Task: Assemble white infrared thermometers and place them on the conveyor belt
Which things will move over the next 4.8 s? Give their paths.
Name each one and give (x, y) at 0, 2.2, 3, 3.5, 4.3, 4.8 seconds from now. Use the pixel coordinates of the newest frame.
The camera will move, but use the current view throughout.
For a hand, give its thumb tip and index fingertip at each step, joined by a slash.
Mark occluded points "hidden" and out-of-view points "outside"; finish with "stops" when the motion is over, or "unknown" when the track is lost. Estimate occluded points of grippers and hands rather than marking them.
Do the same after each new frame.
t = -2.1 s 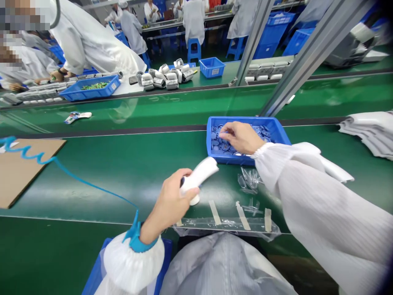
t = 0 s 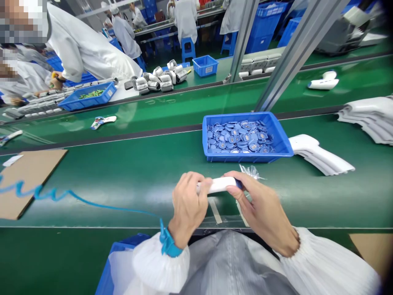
white infrared thermometer: (218, 185) (225, 97) stops
white infrared thermometer: (103, 121) (137, 106) (231, 211) (212, 187) (221, 189) (230, 196)
white thermometer shell half: (322, 152) (322, 152) (322, 152) (322, 152) (322, 152) (314, 147)
clear protective film: hidden hidden hidden (264, 185) (299, 180) (300, 188)
left hand: (209, 178)/(207, 185) (130, 112)/(127, 114) (243, 214)/(236, 205) (208, 182)/(205, 181) (214, 185)/(211, 185) (225, 195)/(220, 190)

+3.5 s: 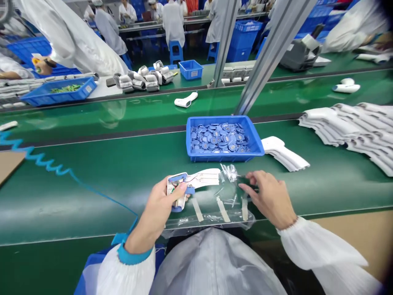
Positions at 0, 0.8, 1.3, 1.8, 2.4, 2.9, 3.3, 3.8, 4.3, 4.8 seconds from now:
white infrared thermometer: (190, 185) (197, 189) (207, 194) (197, 191) (198, 195) (209, 204) (213, 207) (208, 197) (181, 185) (179, 169)
white thermometer shell half: (285, 151) (285, 151) (280, 147) (232, 181) (198, 195) (208, 206) (211, 208) (205, 200) (182, 187) (180, 171)
clear protective film: (241, 182) (268, 176) (269, 183) stops
left hand: (188, 181)/(187, 181) (195, 185)/(193, 184) (204, 193)/(201, 189) (190, 173)/(203, 184) (213, 201)/(201, 195) (218, 212)/(216, 203) (224, 212)/(221, 201) (218, 207)/(201, 203) (175, 192)/(174, 186) (184, 174)/(178, 175)
right hand: (243, 177)/(248, 179) (289, 165)/(259, 164) (275, 149)/(284, 152) (245, 187)/(246, 175) (201, 188)/(203, 183) (201, 180)/(214, 199) (206, 178)/(217, 197) (208, 191)/(221, 206) (197, 144)/(202, 145) (204, 143)/(201, 145)

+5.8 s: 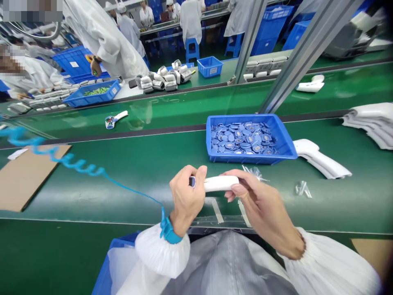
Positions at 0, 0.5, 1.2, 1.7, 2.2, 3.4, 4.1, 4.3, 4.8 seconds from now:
white infrared thermometer: (214, 184) (213, 189) (221, 191) (148, 98) (200, 104) stops
white infrared thermometer: (115, 120) (115, 120) (115, 120) (137, 104) (146, 98) (238, 189) (220, 184) (216, 183) (220, 189)
white thermometer shell half: (215, 185) (214, 189) (220, 192) (148, 98) (200, 104) stops
white thermometer shell half: (322, 157) (322, 157) (322, 157) (322, 157) (322, 157) (322, 157) (270, 181) (252, 190) (225, 194)
small blue cap: (236, 185) (244, 205) hidden hidden hidden hidden hidden hidden hidden
left hand: (207, 169)/(203, 182) (184, 169)/(196, 185) (240, 211)/(227, 189) (149, 105)/(148, 111) (140, 108)/(138, 109) (217, 183)/(214, 188) (222, 185)/(221, 183) (215, 177)/(222, 184) (229, 196)/(222, 191)
right hand: (232, 181)/(224, 177) (220, 183)/(225, 208) (221, 210)/(212, 201) unknown

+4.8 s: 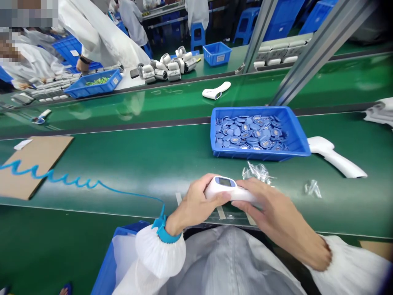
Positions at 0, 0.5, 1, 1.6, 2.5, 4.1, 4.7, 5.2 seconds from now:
white infrared thermometer: (227, 189) (230, 201) (229, 190) (211, 179) (220, 183) (198, 177) (199, 191) (172, 97)
white thermometer shell half: (228, 192) (224, 208) (220, 197) (213, 183) (228, 183) (202, 180) (192, 193) hidden
small blue cap: hidden hidden hidden hidden (242, 164) hidden (226, 187) hidden
left hand: (233, 194)/(225, 188) (238, 213)/(234, 201) (232, 203)/(219, 196) (201, 186)/(199, 179) (235, 171)/(234, 177) (172, 154)/(186, 174) (182, 179)/(179, 177) (139, 89)/(142, 97)
right hand: (236, 198)/(233, 182) (224, 174)/(237, 199) (231, 172)/(226, 185) (226, 136)/(226, 140) (248, 165)/(237, 160) (210, 179)/(215, 199) (204, 185)/(204, 190) unknown

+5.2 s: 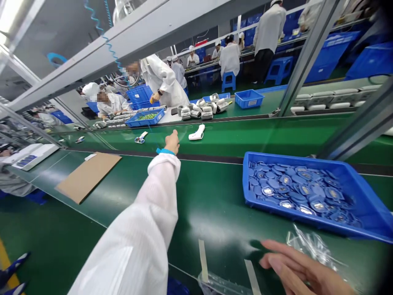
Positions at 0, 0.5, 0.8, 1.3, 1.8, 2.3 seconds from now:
pile of clear film scraps: (312, 246) (312, 246) (312, 246) (312, 246) (312, 246) (292, 248)
left hand: (177, 128)/(178, 133) (194, 159)/(192, 159) (193, 158)/(190, 158) (194, 159)/(191, 158) (195, 159)/(193, 159) (196, 161)/(194, 162)

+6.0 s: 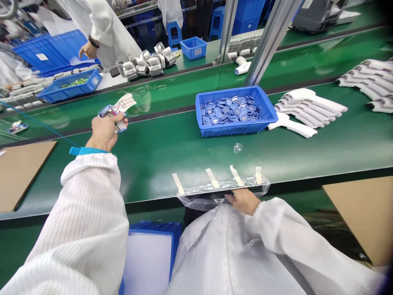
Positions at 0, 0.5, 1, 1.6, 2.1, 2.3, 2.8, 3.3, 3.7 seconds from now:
white infrared thermometer: (118, 110) (207, 154) (214, 153) (229, 158) (219, 156) (219, 159) (216, 160) (225, 167) (217, 163)
white thermometer shell half: (293, 125) (293, 125) (293, 125) (283, 121) (247, 145) (220, 163) (214, 164) (225, 169) (216, 165)
left hand: (126, 115)/(120, 112) (206, 162)/(202, 154) (207, 159)/(212, 155) (221, 153)/(220, 155) (212, 144)/(222, 155) (220, 153)/(220, 156) (219, 172)/(221, 173) (235, 178)/(230, 171) (222, 172)/(214, 171)
right hand: (221, 192)/(218, 189) (242, 166)/(236, 161) (240, 152)/(239, 159) (280, 122)/(289, 121) unknown

